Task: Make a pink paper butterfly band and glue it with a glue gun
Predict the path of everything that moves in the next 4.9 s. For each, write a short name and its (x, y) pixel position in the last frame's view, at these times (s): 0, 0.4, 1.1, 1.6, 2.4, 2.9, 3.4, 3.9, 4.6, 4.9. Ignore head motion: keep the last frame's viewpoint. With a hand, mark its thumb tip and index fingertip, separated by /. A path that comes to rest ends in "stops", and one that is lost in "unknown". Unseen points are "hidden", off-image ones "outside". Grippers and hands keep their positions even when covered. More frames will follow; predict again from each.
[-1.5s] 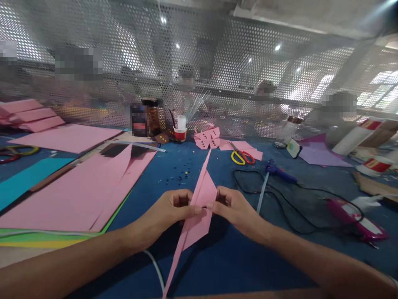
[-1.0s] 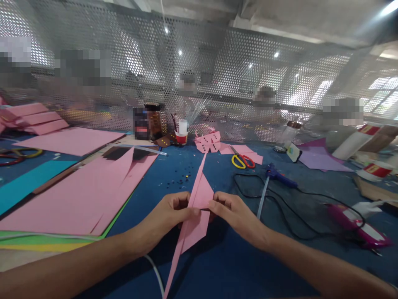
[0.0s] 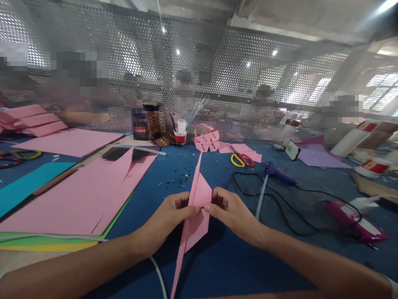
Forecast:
left hand: (203, 208)/(211, 199) (204, 210)/(213, 200) (203, 206)/(209, 201) (203, 207)/(201, 211) (202, 209)/(204, 210) (203, 209)/(206, 209) (203, 209)/(205, 211) (203, 210)/(206, 211) (202, 212)/(205, 212) (204, 213)/(210, 209)
right hand: (206, 205)/(209, 207) (204, 209)/(207, 210) (206, 203)/(208, 209) (209, 204)/(209, 204) (208, 208)/(204, 208) (208, 210)/(204, 209) (208, 209)/(204, 210) (207, 211)/(203, 210) (207, 214)/(202, 211) (207, 214)/(201, 214)

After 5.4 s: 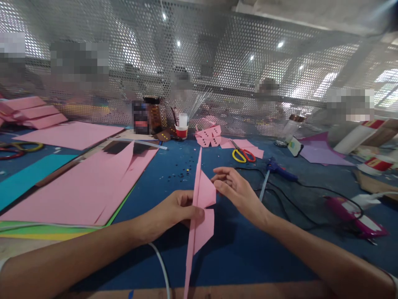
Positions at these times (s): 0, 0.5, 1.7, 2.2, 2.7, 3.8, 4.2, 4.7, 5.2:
folded pink paper butterfly piece: (201, 208) (210, 216) (208, 199) (214, 207) (212, 210) stops
left hand: (208, 212)/(206, 214) (216, 223)/(214, 226) (192, 199)/(196, 197) (199, 212)/(205, 208) (201, 212)/(200, 214) (201, 206)/(201, 209) (200, 206)/(200, 209) (200, 205)/(200, 208) (198, 209)/(204, 212)
right hand: (216, 182)/(214, 173) (219, 179)/(212, 180) (224, 198)/(219, 193) (222, 204)/(221, 202) (216, 205)/(213, 205) (208, 207)/(209, 205) stops

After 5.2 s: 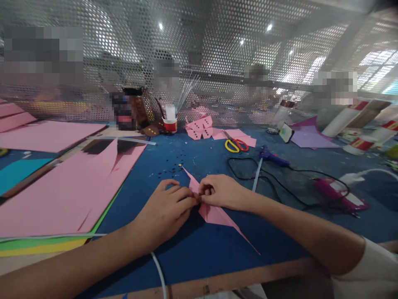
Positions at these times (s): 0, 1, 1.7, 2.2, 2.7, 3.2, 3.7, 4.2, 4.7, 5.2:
folded pink paper butterfly piece: (206, 205) (207, 206) (207, 205) (207, 203) (204, 188) (198, 194) (196, 194) (196, 194) (196, 180) (193, 181)
left hand: (192, 203)/(198, 206) (186, 208)/(195, 210) (182, 208)/(198, 206) (179, 208)/(199, 205) (189, 191)/(188, 184) (191, 190)/(189, 198) (193, 196)/(190, 205) (185, 184)/(189, 191) (189, 191)/(191, 184) (186, 186)/(187, 187)
right hand: (203, 199)/(202, 198) (205, 200)/(202, 199) (207, 199)/(203, 197) (203, 193)/(209, 192) (203, 175)/(206, 172) (208, 176)/(197, 178) (206, 185)/(196, 185) (210, 183)/(200, 182) (206, 175)/(200, 170) (206, 178)/(199, 175)

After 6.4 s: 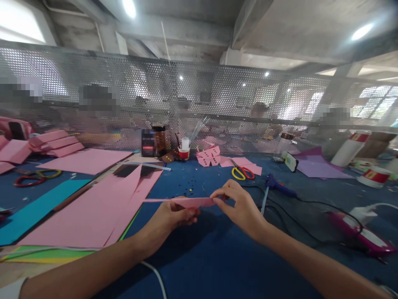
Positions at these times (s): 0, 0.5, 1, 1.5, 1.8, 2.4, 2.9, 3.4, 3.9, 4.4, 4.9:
folded pink paper butterfly piece: (198, 203) (207, 214) (211, 229) (206, 228) (206, 230) (204, 235) (206, 226) (207, 221) (206, 222) stops
left hand: (197, 210)/(199, 207) (191, 201)/(198, 207) (194, 205)/(194, 214) (193, 202)/(188, 213) (194, 204)/(191, 213) (199, 205)/(194, 216) (207, 198)/(206, 203) (211, 196)/(206, 201) (210, 197)/(203, 203) (208, 197)/(201, 204) (208, 197)/(205, 202)
right hand: (216, 198)/(212, 198) (216, 199)/(210, 200) (212, 216)/(207, 208) (208, 222)/(205, 213) (207, 221)/(205, 214) (200, 204)/(199, 203) (202, 191)/(202, 193) (208, 192)/(206, 191) (207, 194)/(205, 196) stops

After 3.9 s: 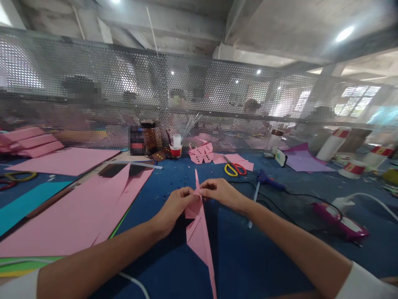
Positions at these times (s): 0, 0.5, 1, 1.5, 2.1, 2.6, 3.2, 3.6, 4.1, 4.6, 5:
folded pink paper butterfly piece: (198, 220) (195, 221) (196, 220) (196, 219) (199, 219) (203, 217) (206, 217) stops

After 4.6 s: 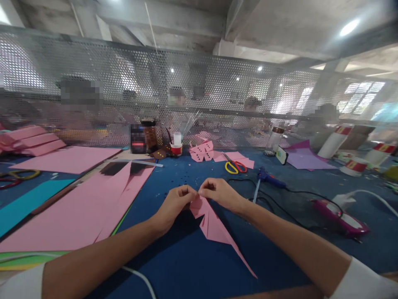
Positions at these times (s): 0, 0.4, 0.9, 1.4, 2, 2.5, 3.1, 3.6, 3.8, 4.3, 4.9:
folded pink paper butterfly piece: (208, 216) (207, 215) (208, 215) (207, 210) (203, 210) (202, 205) (201, 205) (201, 205) (201, 206) (199, 206) (194, 202)
left hand: (200, 194)/(196, 199) (199, 193)/(195, 199) (199, 192)/(196, 200) (197, 188)/(192, 198) (194, 186)/(192, 194) (192, 183)/(189, 193) (192, 183)/(188, 195) (193, 184)/(192, 193) (192, 184)/(191, 192) (189, 187)/(192, 193) (188, 189)/(193, 194)
right hand: (200, 192)/(201, 194) (199, 191)/(200, 194) (200, 190)/(202, 195) (201, 189)/(204, 196) (197, 197)/(202, 202) (198, 195)/(206, 201) (197, 194)/(206, 201) (197, 194)/(205, 201) (197, 195)/(205, 202) (194, 196)/(202, 203) (194, 193)/(200, 201)

